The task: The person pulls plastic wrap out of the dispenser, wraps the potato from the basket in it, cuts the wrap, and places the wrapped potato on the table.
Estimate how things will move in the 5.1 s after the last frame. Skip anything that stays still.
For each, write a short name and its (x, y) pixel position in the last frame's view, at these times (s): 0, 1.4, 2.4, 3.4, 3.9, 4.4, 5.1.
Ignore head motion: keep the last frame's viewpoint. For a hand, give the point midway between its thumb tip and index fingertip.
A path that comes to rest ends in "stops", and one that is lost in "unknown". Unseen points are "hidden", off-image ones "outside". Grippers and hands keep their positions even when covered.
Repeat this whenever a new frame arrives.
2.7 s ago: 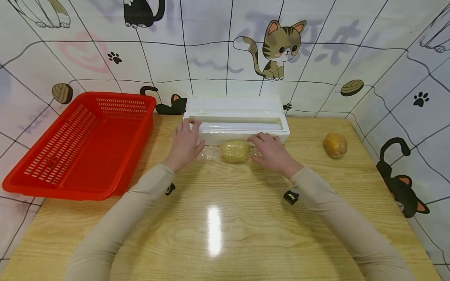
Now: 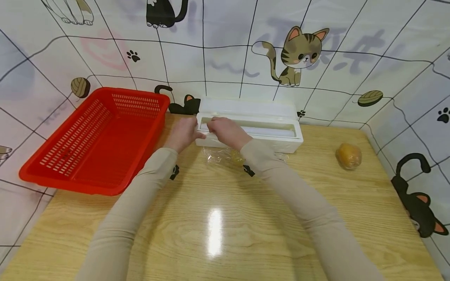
yellow potato: (238, 155) (238, 155) (238, 155) (238, 155) (238, 155) (248, 155) (246, 155)
sheet of clear plastic wrap: (236, 156) (236, 156) (236, 156) (236, 156) (246, 156) stops
left hand: (205, 133) (204, 134) (204, 133) (212, 139) (217, 144) (225, 149) (223, 150)
right hand: (215, 132) (302, 140) (293, 140) (283, 150) (276, 152) (270, 154) (269, 156)

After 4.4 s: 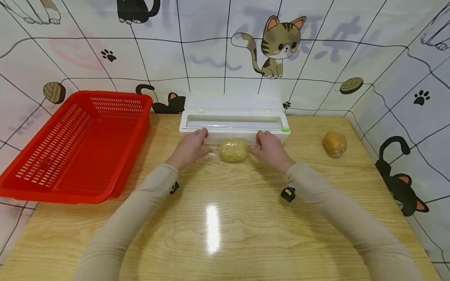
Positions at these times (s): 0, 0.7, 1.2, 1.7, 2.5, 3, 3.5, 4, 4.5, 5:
yellow potato: (234, 151) (233, 150) (233, 151) (233, 151) (233, 151) (237, 151) (238, 151) (239, 157) stops
sheet of clear plastic wrap: (232, 151) (232, 150) (232, 151) (233, 151) (233, 152) (238, 151) (238, 150) (240, 157) (241, 161) (242, 162)
left hand: (212, 145) (210, 147) (212, 149) (209, 154) (198, 149) (236, 148) (239, 149) (242, 151) (243, 150) (249, 151)
right hand: (257, 148) (256, 150) (257, 152) (262, 150) (271, 156) (252, 151) (255, 151) (256, 169) (254, 176) (252, 177)

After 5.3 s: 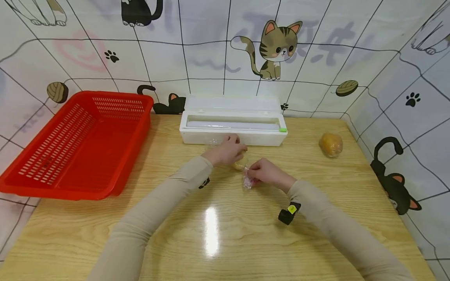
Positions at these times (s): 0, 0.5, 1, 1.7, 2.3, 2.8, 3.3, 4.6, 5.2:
right hand: (250, 176) (250, 178) (253, 175) (261, 180) (252, 172) (251, 171) (252, 167) (252, 167) (239, 155)

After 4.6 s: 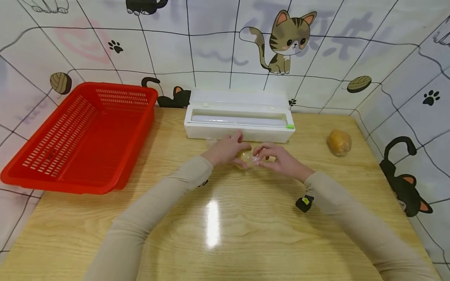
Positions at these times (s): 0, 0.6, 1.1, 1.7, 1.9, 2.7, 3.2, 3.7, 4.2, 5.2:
sheet of clear plastic wrap: (247, 158) (244, 156) (244, 156) (241, 154) (243, 156) (239, 154) (236, 153) (230, 160) (235, 160) (240, 160)
left hand: (252, 159) (251, 153) (242, 153) (242, 150) (244, 149) (242, 145) (227, 158) (225, 166) (226, 170) (236, 170)
right hand: (258, 165) (245, 153) (250, 150) (248, 141) (248, 138) (246, 151) (244, 153) (243, 157) (244, 157) (237, 149)

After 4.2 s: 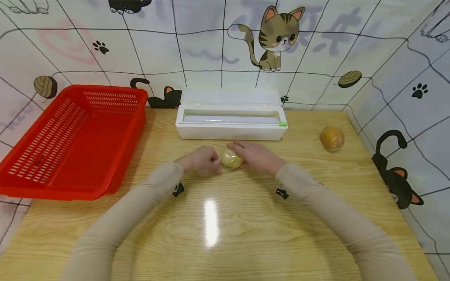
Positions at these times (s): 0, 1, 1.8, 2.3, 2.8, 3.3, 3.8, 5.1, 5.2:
yellow potato: (232, 158) (235, 159) (238, 159) (238, 161) (239, 161) stops
sheet of clear plastic wrap: (228, 159) (233, 159) (235, 152) (235, 162) (239, 160) stops
left hand: (219, 170) (230, 170) (237, 163) (239, 167) (252, 155) (245, 157) (239, 157) (243, 155) (243, 155)
right hand: (237, 156) (229, 148) (236, 149) (238, 148) (242, 149) (243, 151) (244, 152) (236, 141) (236, 139)

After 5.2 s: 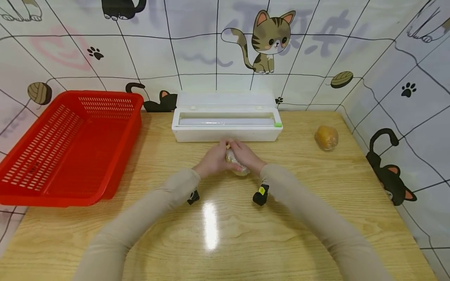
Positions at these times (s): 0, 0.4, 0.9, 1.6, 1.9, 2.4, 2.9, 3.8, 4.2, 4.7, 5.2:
left hand: (239, 156) (237, 159) (232, 164) (228, 165) (230, 166) (230, 163) (235, 161) (237, 161) (240, 156) (239, 159) (235, 154)
right hand: (232, 141) (226, 144) (225, 147) (232, 145) (231, 148) (233, 152) (233, 150) (237, 163) (238, 160) (237, 162) (234, 146)

